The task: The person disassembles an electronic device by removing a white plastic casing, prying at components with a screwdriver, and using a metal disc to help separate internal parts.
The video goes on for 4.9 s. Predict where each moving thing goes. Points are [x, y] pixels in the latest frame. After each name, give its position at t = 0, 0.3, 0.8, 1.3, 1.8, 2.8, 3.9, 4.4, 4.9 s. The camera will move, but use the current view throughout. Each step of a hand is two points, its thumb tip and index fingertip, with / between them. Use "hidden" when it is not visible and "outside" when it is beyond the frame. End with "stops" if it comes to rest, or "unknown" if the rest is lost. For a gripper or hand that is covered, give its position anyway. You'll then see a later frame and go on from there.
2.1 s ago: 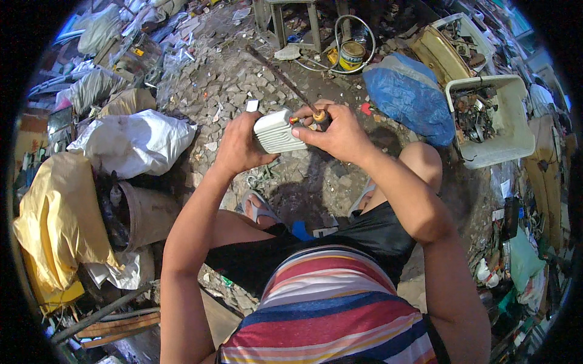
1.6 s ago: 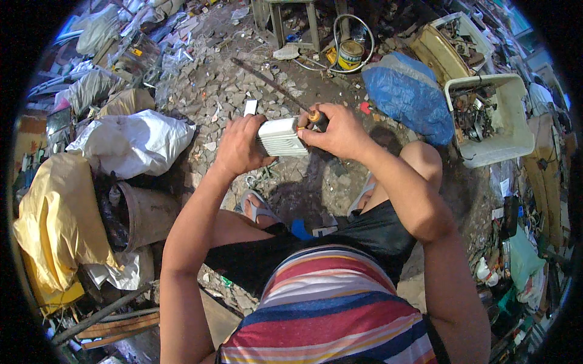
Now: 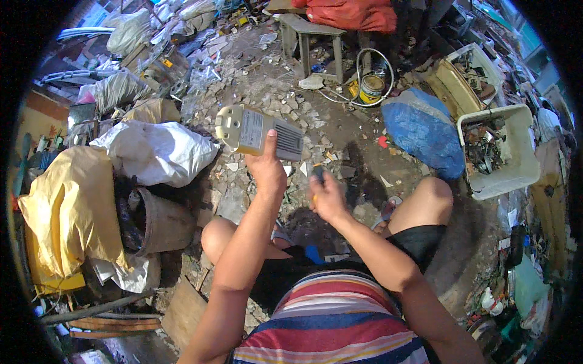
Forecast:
white and yellowed plastic electronic device with ribbed casing: [261, 133] [264, 132] [264, 134] [271, 134] [279, 133] [280, 140] [288, 147] [284, 146] [282, 147]
long screwdriver with black and orange handle: [319, 164] [334, 157] [323, 169] [334, 149] [361, 142] [345, 136] [334, 127] [337, 131] [335, 138]
left hand: [272, 132]/[262, 127] [276, 131]/[264, 125] [273, 132]/[263, 127] [275, 131]/[271, 124] [277, 133]/[282, 123] [263, 130]/[281, 123] [274, 136]/[294, 132] [267, 136]/[285, 132] [266, 140]/[286, 132]
right hand: [315, 177]/[316, 171] [320, 177]/[321, 177] [317, 177]/[319, 180] [332, 169]/[331, 163] [346, 159]/[346, 157] [328, 162]/[331, 149] [321, 158]/[330, 149] [325, 159]/[332, 153] [328, 160]/[331, 151]

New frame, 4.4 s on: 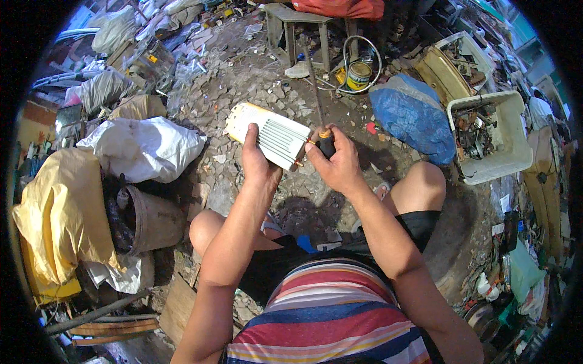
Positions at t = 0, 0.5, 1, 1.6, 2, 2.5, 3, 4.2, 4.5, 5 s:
white and yellowed plastic electronic device with ribbed casing: [268, 135] [266, 136] [267, 138] [267, 137] [265, 133] [265, 135] [265, 133] [264, 109] [251, 109] [240, 112]
long screwdriver with black and orange handle: [322, 116] [319, 123] [313, 120] [335, 122] [333, 123] [332, 128] [337, 128] [296, 116] [303, 86] [287, 88]
left hand: [251, 125]/[269, 120] [250, 129]/[270, 121] [252, 130]/[269, 123] [257, 131]/[259, 125] [253, 129]/[252, 123] [252, 131]/[256, 126] [254, 129]/[255, 126] [249, 102]/[266, 95] [233, 107]/[249, 99] [222, 109]/[239, 99]
right hand: [309, 145]/[317, 138] [313, 146]/[315, 137] [312, 148]/[319, 138] [317, 146]/[320, 146] [316, 143]/[320, 145] [311, 142]/[317, 143] [315, 145]/[318, 146] [305, 118]/[311, 112] [290, 115]/[298, 111] [280, 111]/[284, 103]

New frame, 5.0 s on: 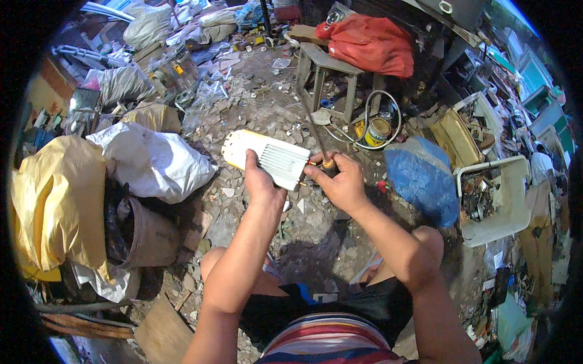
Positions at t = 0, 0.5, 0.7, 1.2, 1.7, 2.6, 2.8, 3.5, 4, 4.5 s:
white and yellowed plastic electronic device with ribbed casing: [266, 157] [263, 157] [258, 158] [247, 161] [275, 156] [270, 153] [258, 151] [262, 156] stops
long screwdriver with black and orange handle: [322, 147] [305, 158] [293, 153] [278, 168] [308, 158] [346, 151] [333, 153] [308, 172] [288, 170] [310, 166]
left hand: [249, 151]/[267, 143] [249, 151]/[266, 143] [243, 149]/[263, 141] [237, 151]/[250, 146] [270, 150]/[284, 144] [260, 147]/[277, 139] [251, 143]/[268, 136] [254, 150]/[274, 141] stops
right hand: [311, 169]/[316, 161] [310, 174]/[320, 165] [306, 171]/[311, 163] [294, 188]/[300, 176] [322, 175]/[327, 163] [323, 170]/[329, 166] [323, 167]/[326, 165] [301, 184]/[307, 171] [298, 187]/[303, 173] [296, 185]/[308, 171]

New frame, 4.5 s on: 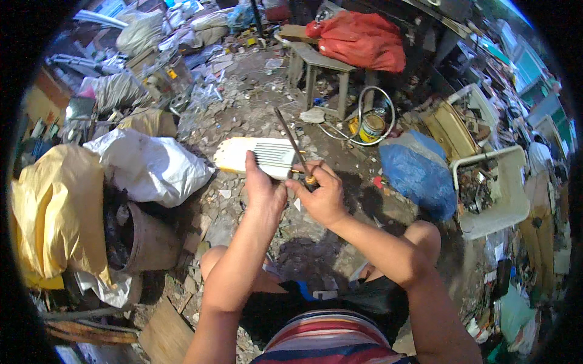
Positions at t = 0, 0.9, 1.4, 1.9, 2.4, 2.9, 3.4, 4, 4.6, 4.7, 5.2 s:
white and yellowed plastic electronic device with ribbed casing: [256, 157] [259, 156] [264, 160] [264, 155] [261, 147] [260, 144] [261, 146] [295, 161] [330, 174] [328, 175] [331, 185]
long screwdriver with black and orange handle: [302, 164] [310, 166] [295, 188] [305, 184] [318, 156] [324, 158] [328, 159] [343, 145] [351, 153] [349, 154] [341, 166]
left hand: [248, 152]/[267, 143] [253, 151]/[270, 143] [257, 156]/[276, 147] [250, 149]/[274, 141] [247, 142]/[273, 135] [247, 142]/[271, 132] [248, 140]/[268, 133] [283, 149]/[298, 150] [308, 193]/[310, 174] [306, 194]/[309, 177] [303, 200]/[301, 191]
right hand: [289, 184]/[301, 169] [295, 181]/[301, 164] [296, 189]/[304, 174] [292, 189]/[303, 168] [293, 182]/[304, 167] [293, 181]/[303, 167] [301, 171]/[308, 153] [323, 177]/[327, 137] [339, 185]/[338, 158] [337, 186]/[337, 159] [336, 195]/[335, 172]

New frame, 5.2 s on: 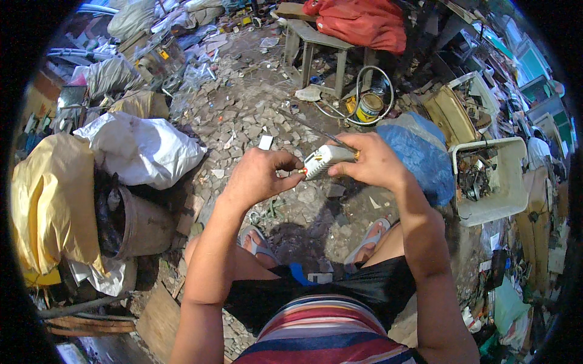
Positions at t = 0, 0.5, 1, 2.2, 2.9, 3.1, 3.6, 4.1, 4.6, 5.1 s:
white and yellowed plastic electronic device with ribbed casing: [328, 162] [330, 163] [333, 166] [310, 145] [303, 137] [301, 137] [300, 159] [309, 149] [313, 154] [310, 156]
long screwdriver with black and orange handle: [338, 142] [339, 145] [343, 147] [367, 123] [403, 143] [396, 147] [394, 128] [398, 138] [402, 143] [412, 142]
left hand: [297, 177]/[295, 167] [300, 180]/[300, 171] [298, 175]/[298, 163] [312, 158]/[300, 135] [309, 146]/[296, 128] [307, 145]/[293, 130] [304, 140]/[293, 138] [316, 158]/[296, 146] [320, 161]/[300, 152] [322, 161]/[301, 155]
right hand: [333, 172]/[332, 148] [335, 174]/[336, 152] [331, 173]/[335, 149] [361, 123]/[358, 100] [404, 133]/[383, 101] [398, 140]/[380, 100] [402, 129]/[385, 126] [369, 134]/[354, 136] [341, 142]/[342, 136] [336, 146]/[335, 142]

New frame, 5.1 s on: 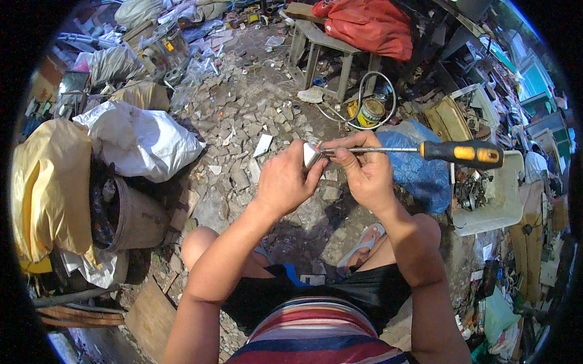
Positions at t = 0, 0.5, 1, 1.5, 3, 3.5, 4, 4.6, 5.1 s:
white and yellowed plastic electronic device with ribbed casing: [312, 157] [312, 157] [319, 165] [322, 153] [301, 174] [323, 157] [326, 167] [327, 174] [330, 167]
long screwdriver with black and orange handle: [414, 150] [413, 148] [401, 207] [417, 187] [331, 215] [366, 200] [359, 209] [351, 214] [347, 205]
left hand: [324, 163]/[303, 156] [323, 166]/[302, 156] [329, 173]/[309, 161] [321, 165]/[316, 141] [304, 191]/[306, 170] [315, 173]/[311, 148] [297, 173]/[299, 162] [298, 178]/[297, 169] [306, 177]/[304, 164]
right hand: [340, 149]/[339, 145] [339, 148]/[341, 147] [343, 159]/[350, 157] [371, 142]/[360, 133] [305, 192]/[304, 167] [328, 177]/[333, 146] [332, 185]/[332, 154] [334, 189]/[334, 162] [336, 183]/[337, 155]

